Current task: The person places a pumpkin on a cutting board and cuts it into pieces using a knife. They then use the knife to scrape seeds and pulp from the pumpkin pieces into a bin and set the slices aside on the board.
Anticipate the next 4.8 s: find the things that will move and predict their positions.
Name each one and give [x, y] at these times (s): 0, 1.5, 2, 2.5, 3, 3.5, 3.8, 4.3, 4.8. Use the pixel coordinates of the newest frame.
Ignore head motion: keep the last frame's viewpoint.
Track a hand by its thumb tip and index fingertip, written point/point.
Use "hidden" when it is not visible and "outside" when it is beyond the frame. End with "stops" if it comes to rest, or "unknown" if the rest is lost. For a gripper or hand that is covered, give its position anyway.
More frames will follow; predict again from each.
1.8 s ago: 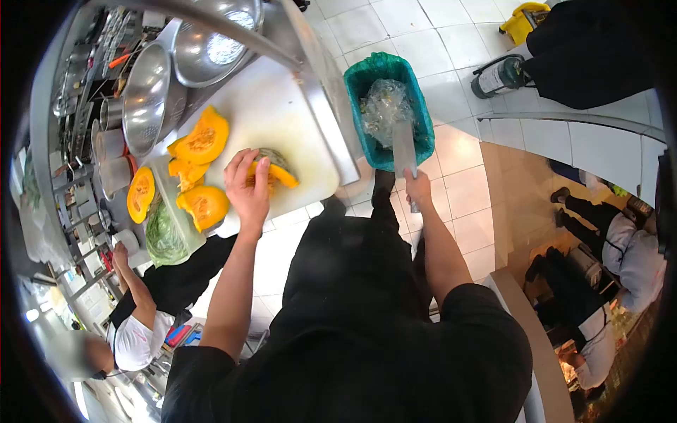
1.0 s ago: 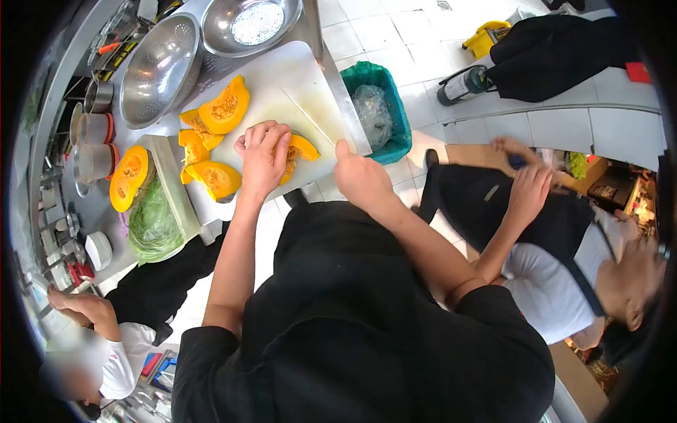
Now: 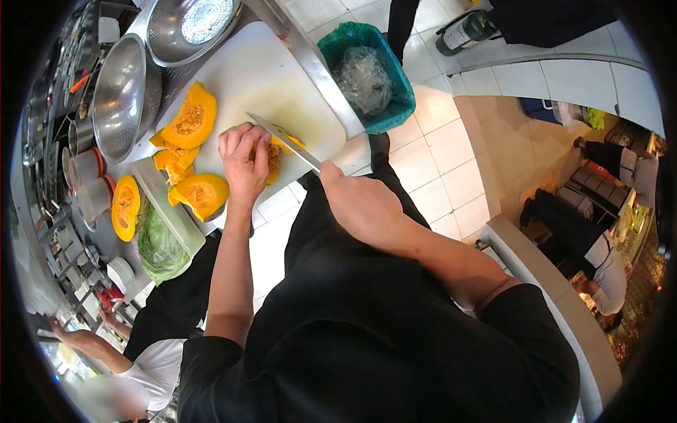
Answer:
steel cleaver knife: [288, 144] [285, 96] [316, 100] [275, 154] [274, 148] [266, 138] [259, 126] [274, 95] [263, 146]
pumpkin wedge: [277, 153] [272, 144] [269, 146] [271, 141] [269, 142] [271, 147] [272, 143] [273, 141] [268, 135]
left hand: [265, 139]/[264, 133] [254, 138]/[252, 131] [253, 140]/[250, 131] [257, 143]/[248, 132] [257, 142]/[249, 134] [257, 138]/[253, 132] [258, 138]/[255, 132] [259, 136]/[257, 130] [255, 141]/[243, 128]
right hand: [340, 190]/[340, 181] [338, 138]/[338, 127] [352, 141]/[359, 131] [333, 196]/[333, 180] [327, 195]/[328, 182] [316, 180]/[318, 172] [309, 169]/[310, 161] [313, 138]/[319, 130] [329, 185]/[323, 168]

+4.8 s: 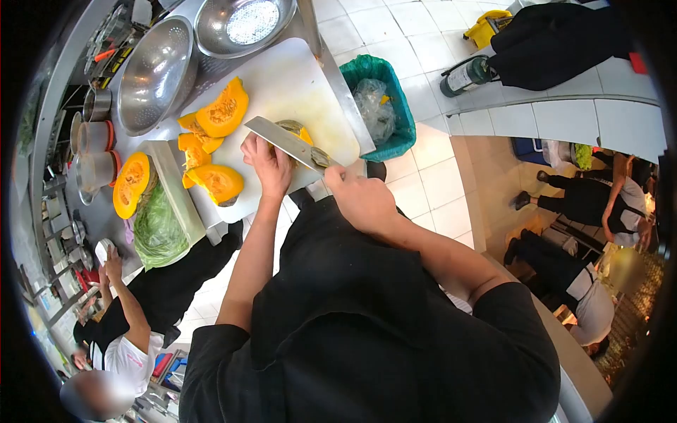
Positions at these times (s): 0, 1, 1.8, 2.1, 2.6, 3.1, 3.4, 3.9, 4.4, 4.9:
steel cleaver knife: [291, 145] [291, 135] [288, 110] [299, 109] [293, 142] [290, 140] [278, 124] [303, 118] [300, 145] [288, 123]
pumpkin wedge: [293, 139] [294, 141] [296, 143] [296, 140] [296, 138] [295, 135] [297, 141] [297, 139] [293, 152] [294, 154]
left hand: [280, 141]/[271, 127] [281, 137]/[275, 128] [280, 135]/[279, 129] [284, 131]/[283, 122] [288, 138]/[275, 124] [289, 139]/[276, 126] [285, 136]/[275, 127] [287, 130]/[281, 121] [285, 141]/[281, 135] [284, 139]/[281, 136]
right hand: [343, 188]/[341, 172] [335, 178]/[337, 170] [323, 141]/[323, 134] [340, 150]/[340, 141] [350, 180]/[348, 168] [348, 175]/[345, 164] [333, 157]/[330, 147] [356, 148]/[353, 144] [342, 192]/[346, 179] [322, 171]/[325, 165]

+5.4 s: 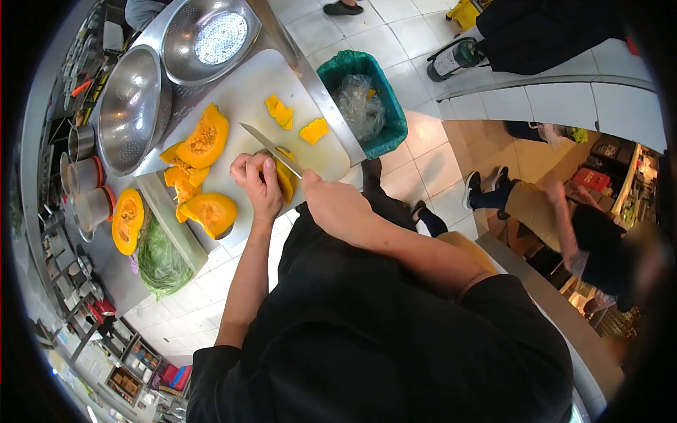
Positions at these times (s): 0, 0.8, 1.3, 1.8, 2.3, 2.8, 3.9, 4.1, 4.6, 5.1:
steel cleaver knife: [275, 151] [270, 157] [272, 181] [259, 164] [267, 150] [291, 131] [273, 179] [265, 173] [262, 143] [270, 150]
left hand: [270, 162]/[268, 158] [293, 190]/[258, 160] [299, 189]/[260, 158] [302, 185]/[260, 156] [302, 183]/[265, 156] [291, 190]/[264, 157] [295, 180]/[263, 153] stops
right hand: [313, 194]/[315, 187] [329, 191]/[327, 178] [330, 220]/[330, 204] [309, 198]/[311, 188] [314, 185]/[314, 176] [325, 159]/[326, 150] [327, 224]/[327, 204] [316, 213]/[318, 198] [302, 180]/[306, 174] [317, 187]/[316, 179]

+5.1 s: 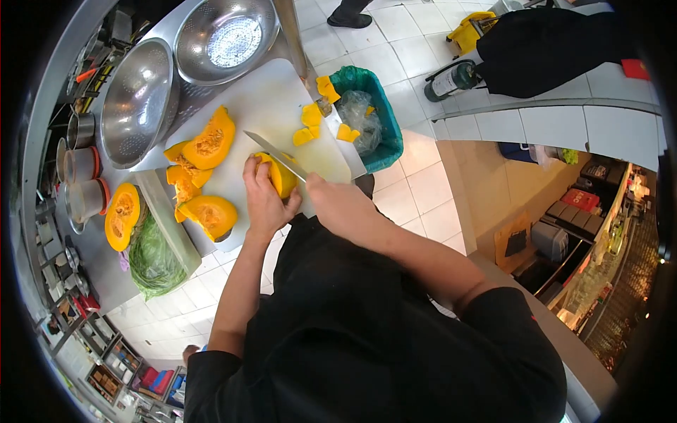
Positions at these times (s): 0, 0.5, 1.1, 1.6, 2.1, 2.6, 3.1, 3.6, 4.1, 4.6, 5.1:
steel cleaver knife: [278, 157] [294, 122] [326, 137] [323, 125] [270, 172] [258, 148] [286, 134] [296, 154] [295, 151] [320, 122] [314, 143]
pumpkin wedge: [279, 176] [280, 174] [274, 172] [273, 169] [276, 169] [275, 172] [275, 170] [293, 175] [291, 173] [287, 174] [282, 176]
left hand: [293, 189]/[267, 161] [290, 190]/[268, 162] [285, 182]/[266, 156] [284, 180]/[265, 157] [288, 178]/[267, 155] [286, 179]/[267, 155] [284, 183]/[267, 158] [297, 190]/[292, 165] [296, 189]/[293, 164] [298, 193]/[281, 175] [267, 195]/[266, 199]
right hand: [321, 196]/[320, 189] [321, 160]/[326, 155] [340, 178]/[346, 178] [345, 172]/[351, 163] [321, 215]/[321, 201] [300, 183]/[302, 179] [315, 169]/[319, 164] [343, 199]/[342, 184] [342, 190]/[339, 181] [351, 163]/[357, 156] [356, 177]/[360, 168]

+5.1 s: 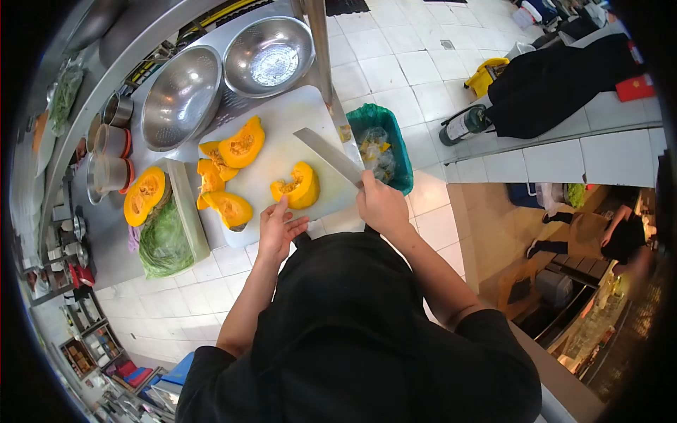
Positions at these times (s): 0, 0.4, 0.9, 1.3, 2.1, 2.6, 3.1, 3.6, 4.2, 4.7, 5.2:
steel cleaver knife: [331, 158] [344, 164] [339, 162] [344, 165] [341, 176] [324, 190] [321, 183] [337, 158] [325, 173] [325, 172] [345, 157]
pumpkin wedge: [299, 186] [296, 171] [292, 120] stops
pumpkin wedge: [243, 144] [243, 144] [239, 149] [260, 160] [305, 187] stops
left hand: [284, 197]/[282, 204] [287, 174]/[282, 174] [223, 152]/[210, 146] [276, 192]/[270, 194] [302, 178]/[301, 168] [303, 181]/[301, 174] [305, 181]/[305, 173] [305, 175]/[302, 168] [310, 182]/[307, 171] [309, 180]/[305, 171] [305, 185]/[298, 173]
right hand: [363, 191]/[367, 184] [362, 193]/[368, 185] [361, 197]/[366, 191] [362, 198]/[367, 193] [368, 216]/[372, 210] [357, 238]/[360, 231] [347, 225]/[350, 222] [366, 198]/[367, 192] [347, 219]/[353, 210] [347, 207]/[351, 200] [372, 201]/[377, 194]

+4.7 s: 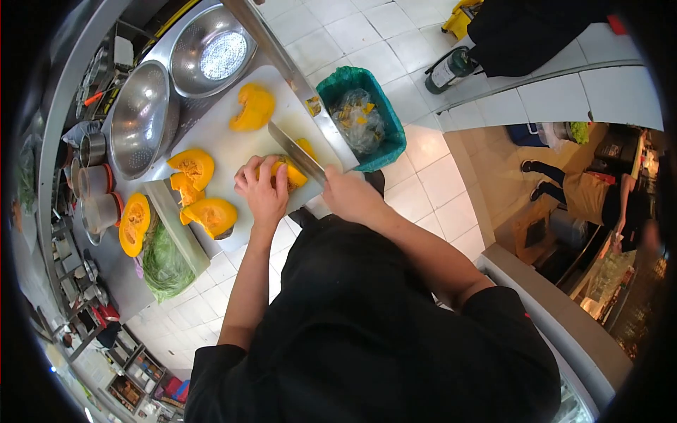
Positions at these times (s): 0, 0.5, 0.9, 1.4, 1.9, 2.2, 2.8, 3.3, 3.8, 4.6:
steel cleaver knife: [298, 154] [315, 134] [333, 126] [346, 126] [354, 120] [354, 125] [288, 143] [277, 156] [273, 159] [247, 164]
pumpkin wedge: [289, 172] [285, 175] [268, 176] stops
left hand: [283, 168]/[276, 159] [280, 173]/[269, 164] [356, 157]/[346, 127] [362, 151]/[350, 121] [372, 144]/[363, 108] [358, 127]/[352, 90] [256, 178]/[283, 122] [248, 190]/[276, 130] [249, 168]/[260, 150] [247, 207]/[244, 118]
right hand: [330, 187]/[333, 178] [355, 176]/[359, 167] [369, 162]/[375, 155] [376, 163]/[381, 152] [382, 147]/[387, 144] [372, 155]/[382, 146] [342, 178]/[351, 170] [337, 185]/[345, 177] [329, 186]/[341, 171] [309, 223]/[290, 180]

